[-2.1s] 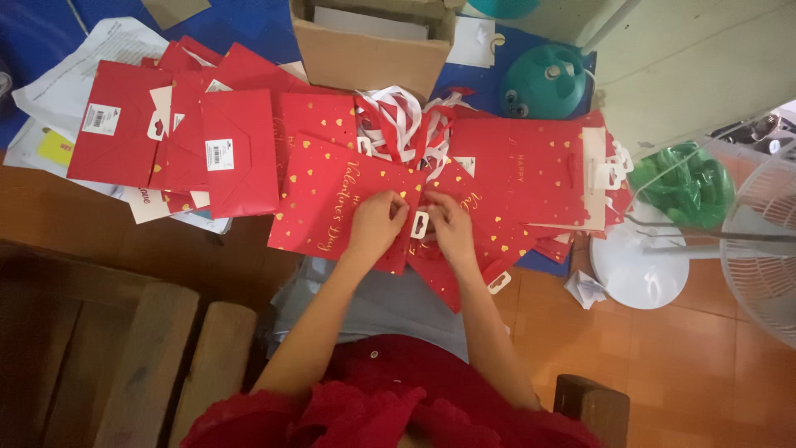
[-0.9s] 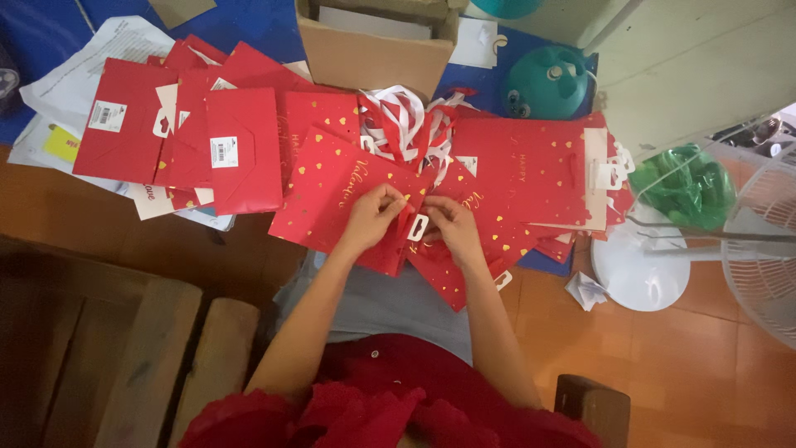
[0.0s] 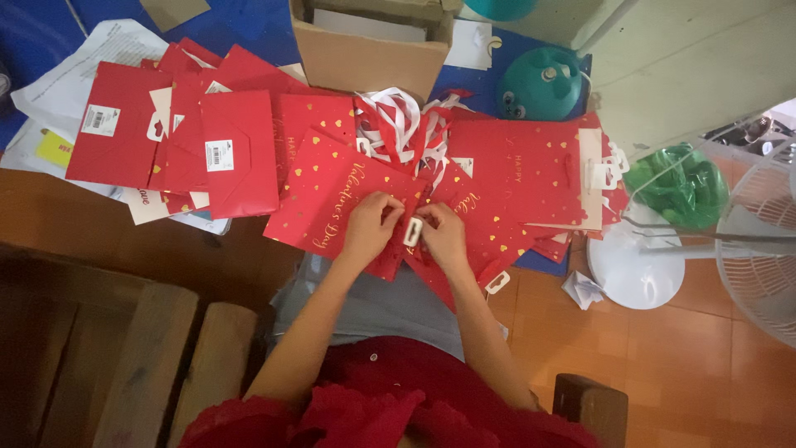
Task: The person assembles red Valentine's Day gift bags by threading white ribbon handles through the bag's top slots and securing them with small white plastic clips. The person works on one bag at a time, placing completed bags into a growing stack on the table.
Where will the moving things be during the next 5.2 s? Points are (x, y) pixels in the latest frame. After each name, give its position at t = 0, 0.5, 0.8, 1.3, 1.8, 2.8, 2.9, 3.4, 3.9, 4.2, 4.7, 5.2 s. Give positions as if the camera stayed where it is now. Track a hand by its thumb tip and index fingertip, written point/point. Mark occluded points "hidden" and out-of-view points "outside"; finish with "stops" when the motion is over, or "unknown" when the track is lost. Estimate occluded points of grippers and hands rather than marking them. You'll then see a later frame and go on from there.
red Valentine's gift bag: (343, 204) (341, 202) (340, 202) (341, 203) (341, 201) (358, 211) stops
red ribbon handle: (417, 214) (427, 207) (444, 203) (433, 202) (476, 199) stops
left hand: (399, 210)/(395, 207) (393, 204)/(391, 202) (397, 204)/(395, 203) (396, 204)/(394, 201) (398, 208)/(395, 204) (405, 207)/(401, 203) (405, 207)/(402, 202) (392, 205)/(388, 203) (407, 208)/(403, 202) (408, 204)/(400, 197) (399, 193)/(394, 191) (401, 192)/(394, 190)
right hand: (417, 220)/(415, 216) (443, 207)/(443, 204) (468, 182)/(461, 170) (443, 192)/(434, 181) (409, 213)/(414, 191) (425, 214)/(411, 202) (427, 212)/(414, 203) stops

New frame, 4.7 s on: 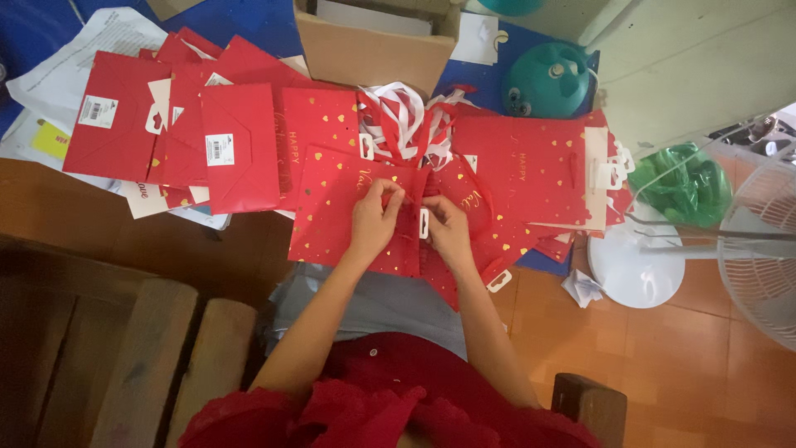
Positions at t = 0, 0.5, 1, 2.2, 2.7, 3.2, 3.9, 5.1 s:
red ribbon handle: (398, 199) (398, 199) (398, 196) (415, 203) (409, 205) (409, 205) (405, 208) (389, 201)
left hand: (401, 190)/(396, 188) (402, 189)/(396, 187) (399, 186)/(392, 182) (413, 203)/(408, 196) (408, 197)/(403, 196) (408, 201)/(404, 198) (414, 207)/(410, 202) (416, 253)/(406, 237)

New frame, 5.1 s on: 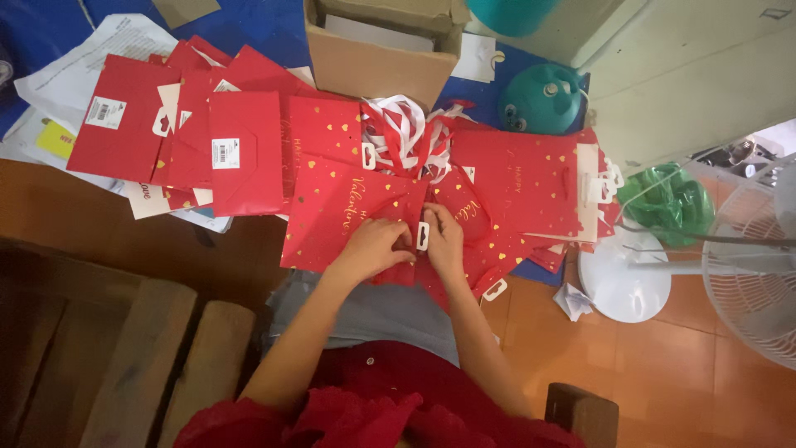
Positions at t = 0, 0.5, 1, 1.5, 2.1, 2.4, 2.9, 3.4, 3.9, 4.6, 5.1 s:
red ribbon handle: (387, 209) (384, 204) (379, 258) (379, 259) (377, 259) (377, 260) (375, 260) (376, 259) (411, 229) (410, 230) (417, 226)
left hand: (412, 262)/(402, 245) (403, 240)/(396, 235) (403, 231)/(396, 226) stops
right hand: (429, 211)/(422, 207) (419, 218)/(415, 210) (416, 235)/(414, 224) (414, 230)/(412, 226) (413, 233)/(412, 226) (413, 231)/(414, 226) (411, 233)/(412, 229) (411, 235)/(411, 229) (419, 226)/(416, 219) (411, 235)/(412, 230) (422, 230)/(422, 221)

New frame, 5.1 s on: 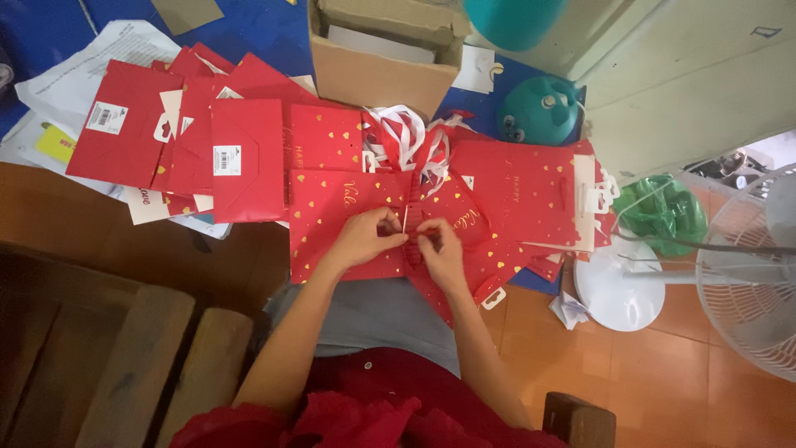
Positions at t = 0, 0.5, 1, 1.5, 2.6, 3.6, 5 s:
right hand: (421, 237)/(420, 229) (413, 237)/(413, 231) (422, 229)/(423, 224) (424, 230)/(422, 228) (415, 232)/(415, 228) (406, 240)/(408, 233) (405, 242)/(406, 235)

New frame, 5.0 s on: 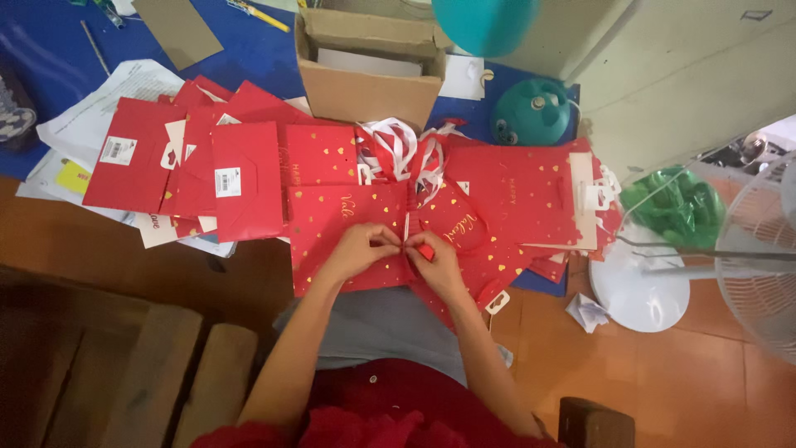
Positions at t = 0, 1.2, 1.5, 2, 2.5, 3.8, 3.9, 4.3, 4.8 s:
red Valentine's gift bag: (350, 236) (348, 236) (347, 237) (339, 233) (368, 238) (231, 161) stops
red Valentine's gift bag: (470, 251) (470, 251) (470, 251) (470, 251) (470, 251) (470, 251) (470, 251) (462, 261) (451, 256)
red ribbon handle: (423, 250) (423, 251) (422, 255) (495, 170) hidden hidden hidden hidden hidden
left hand: (396, 250)/(395, 246) (397, 247)/(390, 236) (407, 249)/(389, 250) (377, 236)/(384, 222) (421, 250)/(418, 241) (346, 230)/(336, 210) (377, 233)/(371, 214) (463, 265)/(468, 224) (432, 201)/(437, 183)
right hand: (409, 251)/(410, 244) (408, 252)/(408, 241) (410, 252)/(407, 244) (476, 158)/(476, 149) (424, 232)/(428, 226) (379, 191)/(377, 173) (409, 212)/(408, 195) (495, 283)/(518, 263) (475, 288)/(497, 260)

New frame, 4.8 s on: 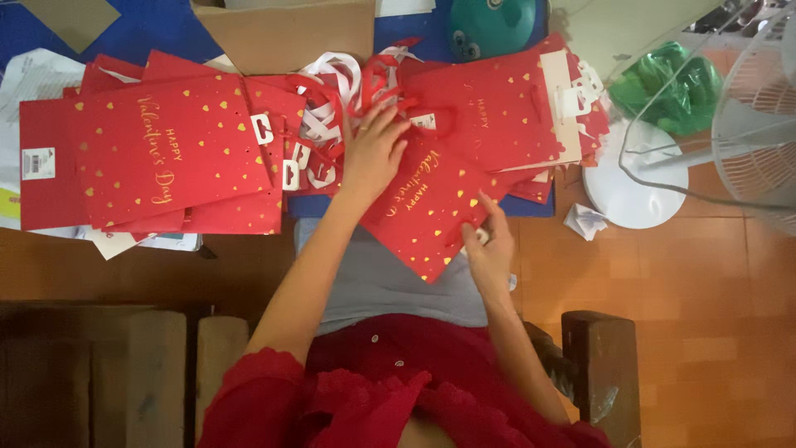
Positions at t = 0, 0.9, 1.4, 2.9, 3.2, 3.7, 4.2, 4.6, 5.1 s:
red Valentine's gift bag: (425, 202) (345, 168) (335, 199) (330, 207) stops
red ribbon handle: hidden hidden hidden (378, 189) (376, 201) (380, 208) (385, 209) stops
left hand: (403, 143)/(405, 122) (412, 165)/(409, 154) (397, 172)/(390, 169) (377, 191)/(373, 189) (367, 195)/(363, 194) (370, 183)/(367, 181) (378, 183)/(374, 181) (385, 185)/(381, 179) (383, 180)/(377, 171)
right hand: (465, 225)/(482, 192) (425, 164)/(424, 133) (403, 186)/(403, 159) (392, 186)/(391, 184) (392, 191)/(391, 184) (394, 190)/(392, 187) (400, 184)/(399, 180) stops

